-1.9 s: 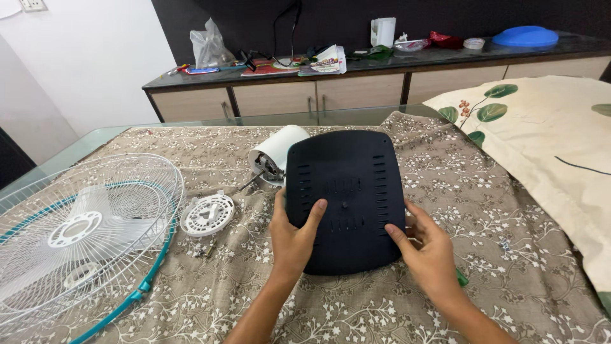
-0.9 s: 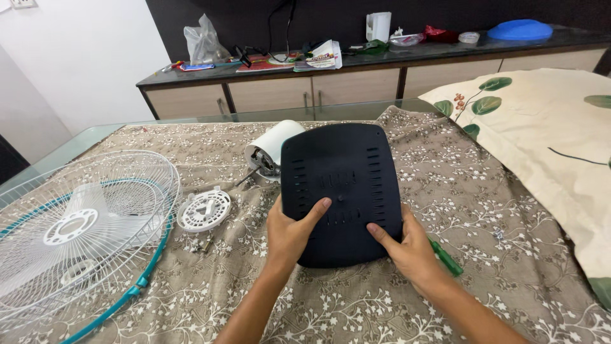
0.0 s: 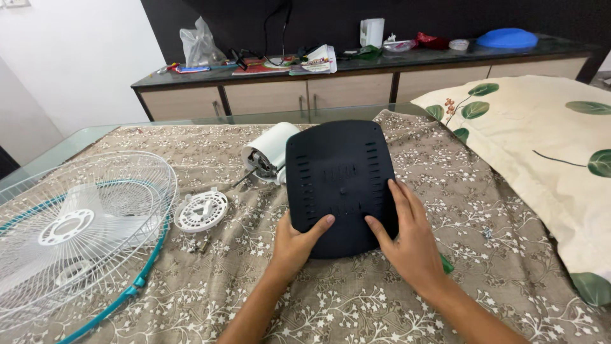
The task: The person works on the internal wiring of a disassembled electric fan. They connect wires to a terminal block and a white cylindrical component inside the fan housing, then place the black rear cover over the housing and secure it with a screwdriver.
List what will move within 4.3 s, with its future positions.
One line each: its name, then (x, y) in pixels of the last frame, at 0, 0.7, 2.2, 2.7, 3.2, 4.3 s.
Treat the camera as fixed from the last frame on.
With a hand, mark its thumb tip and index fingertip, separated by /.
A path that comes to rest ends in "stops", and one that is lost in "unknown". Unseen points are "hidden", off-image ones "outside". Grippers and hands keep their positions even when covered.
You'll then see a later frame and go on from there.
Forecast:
small silver screw: hidden hidden hidden hidden (480, 218) (391, 234)
left hand: (331, 219)/(324, 208) (328, 216)/(316, 199) (316, 210)/(305, 198) (320, 211)/(307, 195) (325, 214)/(310, 199) (331, 218)/(313, 205)
right hand: (368, 218)/(395, 179) (289, 128)/(324, 135) (492, 228)/(485, 219) (486, 238)/(483, 230) (483, 224)/(478, 214) (398, 239)/(394, 233)

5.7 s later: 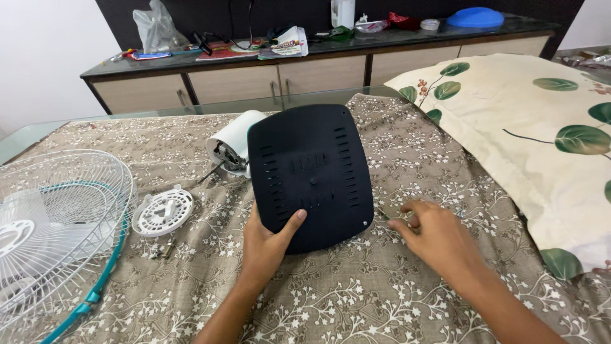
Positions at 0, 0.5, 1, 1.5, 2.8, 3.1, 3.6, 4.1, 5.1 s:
green-handled screwdriver: (386, 216) (391, 224) (396, 233) (395, 232) (378, 230) (380, 228) (377, 227) (374, 225) (386, 229)
right hand: (390, 223)/(404, 210) (398, 221)/(396, 219) (397, 240)/(394, 227) (398, 240)/(390, 227) (385, 251)/(385, 227) (388, 237)/(393, 231) (388, 246)/(381, 220) (375, 237)/(393, 233) (390, 239)/(405, 236)

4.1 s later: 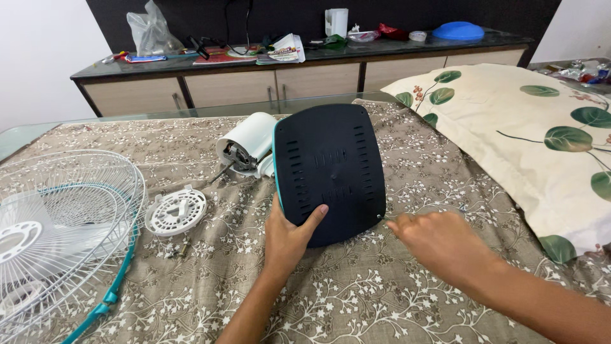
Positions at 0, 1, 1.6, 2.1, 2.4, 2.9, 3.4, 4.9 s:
green-handled screwdriver: (391, 221) (402, 224) (399, 223) (397, 223) (397, 224) (394, 225) (414, 232) (398, 224)
right hand: (393, 232)/(409, 228) (407, 233)/(420, 231) (424, 234)/(407, 210) (400, 232)/(417, 230) (397, 234)/(410, 221) (420, 237)/(406, 224) (411, 243)/(421, 228) (429, 241)/(410, 226)

